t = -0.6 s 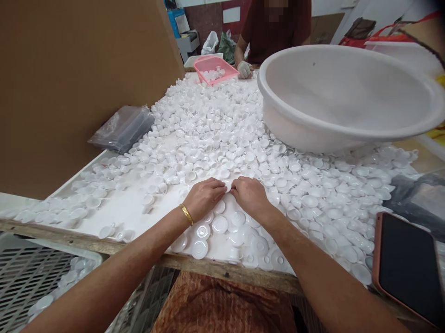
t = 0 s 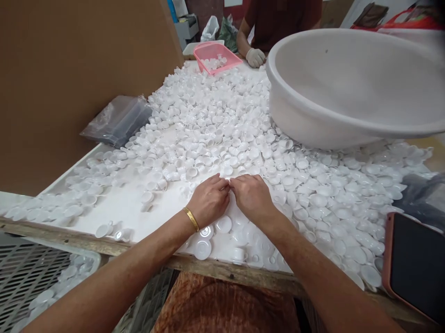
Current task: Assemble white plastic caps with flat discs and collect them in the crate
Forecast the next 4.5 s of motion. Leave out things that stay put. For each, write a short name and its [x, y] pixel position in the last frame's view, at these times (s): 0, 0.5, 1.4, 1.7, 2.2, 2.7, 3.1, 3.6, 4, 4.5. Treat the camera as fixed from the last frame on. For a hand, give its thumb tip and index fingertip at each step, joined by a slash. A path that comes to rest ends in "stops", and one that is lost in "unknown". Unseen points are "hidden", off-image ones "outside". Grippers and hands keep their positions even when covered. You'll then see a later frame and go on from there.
white plastic cap: [229, 181] [247, 200] hidden hidden hidden hidden hidden hidden hidden hidden
white plastic cap: hidden hidden [217, 175] [222, 178] [223, 181] [214, 195] [220, 193] [227, 190] [228, 190] [227, 185]
left hand: [229, 193]/[232, 194] [238, 217]/[243, 212] [217, 174]/[219, 177] [219, 173]/[221, 176] [220, 178]/[222, 184] [210, 198]/[209, 194] [207, 190]/[206, 188] [227, 191]/[224, 190] [230, 192]/[225, 191] [233, 191]/[226, 189]
right hand: [234, 185]/[231, 190] [251, 182]/[249, 182] [231, 184]/[226, 177] [230, 186]/[224, 176] [229, 188]/[224, 178] [221, 200]/[220, 194] [222, 195]/[223, 190] [237, 190]/[230, 182] [231, 188]/[228, 185] [231, 188]/[224, 180]

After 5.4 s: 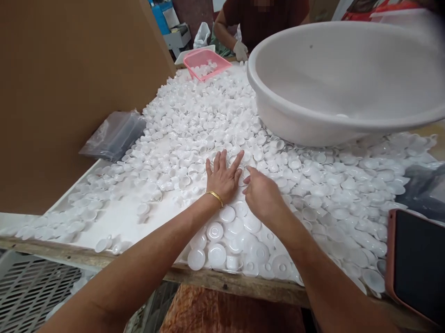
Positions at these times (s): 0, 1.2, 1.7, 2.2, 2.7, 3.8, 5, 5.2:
left hand: [239, 169]/[241, 152] [213, 191]/[215, 191] [216, 189]/[218, 185] [219, 190]/[216, 192] [214, 192]/[218, 189] [189, 187]/[190, 193] [201, 203]/[200, 194] [213, 202]/[213, 202]
right hand: [249, 188]/[243, 171] [227, 194]/[225, 191] [223, 193]/[218, 190] [221, 193]/[216, 195] [219, 196]/[219, 199] [221, 201]/[217, 200] [224, 193]/[219, 189] [229, 187]/[226, 183]

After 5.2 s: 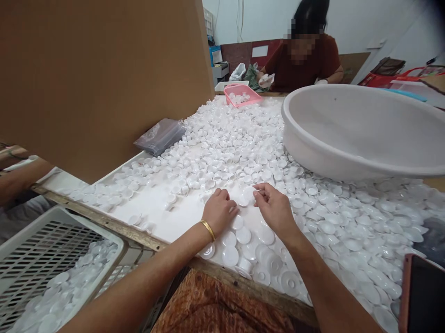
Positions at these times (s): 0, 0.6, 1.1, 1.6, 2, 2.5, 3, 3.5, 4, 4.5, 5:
white plastic cap: hidden [216, 198] [219, 201] [219, 201] [220, 198] [229, 198] [238, 198] [247, 199] [247, 199] [247, 199] hidden
white plastic cap: hidden hidden hidden hidden hidden hidden hidden [197, 194] [210, 200] [216, 200] [236, 200]
left hand: [234, 205]/[233, 206] [219, 196]/[221, 195] [220, 201]/[220, 199] [218, 201]/[221, 196] [218, 197]/[220, 199] [235, 181]/[242, 170] [233, 182]/[240, 169] [201, 195]/[200, 186] [212, 206]/[216, 195] [220, 201]/[222, 193] [235, 195]/[235, 196]
right hand: [254, 193]/[251, 190] [231, 208]/[226, 196] [226, 214]/[220, 203] [220, 212]/[217, 209] [223, 214]/[218, 208] [227, 212]/[224, 210] [228, 211]/[225, 214] [273, 192]/[270, 196] [263, 210]/[263, 207] [266, 208]/[269, 209] [242, 196]/[242, 196]

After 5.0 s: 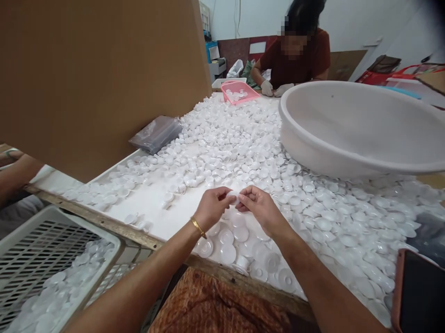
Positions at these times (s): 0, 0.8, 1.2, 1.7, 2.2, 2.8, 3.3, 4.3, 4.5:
white plastic cap: [233, 198] [216, 197] hidden hidden hidden hidden hidden hidden hidden
left hand: [232, 194]/[232, 195] [216, 193]/[217, 195] [213, 194]/[217, 189] [215, 179]/[220, 169] [225, 171]/[228, 162] [228, 172]/[229, 158] [233, 174]/[234, 161] [208, 182]/[212, 178] [214, 200]/[216, 195]
right hand: [239, 194]/[239, 194] [219, 215]/[216, 202] [214, 215]/[212, 199] [208, 214]/[208, 198] [211, 212]/[212, 199] [216, 210]/[214, 201] [232, 199]/[230, 193] [245, 200]/[242, 201] [242, 202]/[241, 205]

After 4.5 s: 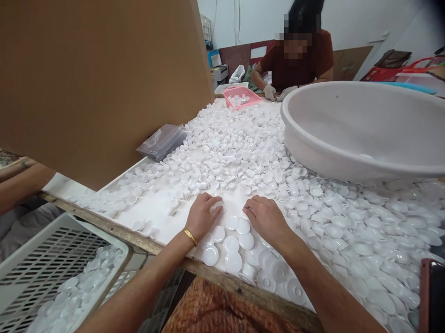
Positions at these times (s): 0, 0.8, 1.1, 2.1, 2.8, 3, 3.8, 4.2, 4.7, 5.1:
left hand: [219, 206]/[221, 201] [224, 200]/[223, 201] [220, 199]/[220, 194] [223, 197]/[224, 194] [223, 203]/[221, 201] [225, 201]/[221, 200] [216, 200]/[214, 203] [213, 214]/[213, 217] [211, 206]/[212, 205] [224, 247]/[230, 222]
right hand: [247, 208]/[246, 211] [278, 216]/[279, 211] [279, 214]/[280, 207] [242, 204]/[238, 197] [223, 216]/[219, 205] [219, 216]/[218, 207] [239, 207]/[232, 200] [261, 199]/[258, 197] [247, 214]/[243, 205] [240, 261]/[231, 214]

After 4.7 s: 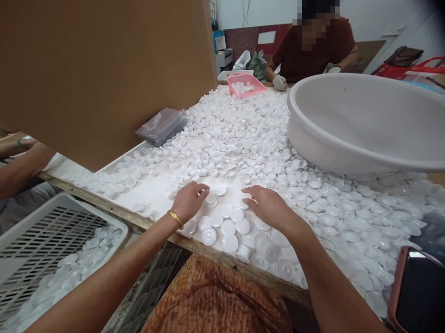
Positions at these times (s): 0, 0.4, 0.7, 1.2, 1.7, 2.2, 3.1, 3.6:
handful of white plastic caps: [225, 222] [227, 225] [226, 230] [222, 224] [220, 218] [218, 210] [52, 265] hidden
left hand: [211, 191]/[211, 190] [222, 228]/[229, 207] [212, 245]/[217, 208] [212, 238]/[219, 198] [207, 242]/[223, 198] [211, 230]/[221, 193] [45, 256]/[62, 249] [87, 231]/[90, 221]
right hand: [246, 199]/[242, 191] [236, 242]/[230, 199] [245, 263]/[230, 205] [231, 227]/[225, 197] [230, 237]/[226, 196] [221, 209]/[224, 193] [61, 228]/[56, 240] [179, 210]/[177, 209]

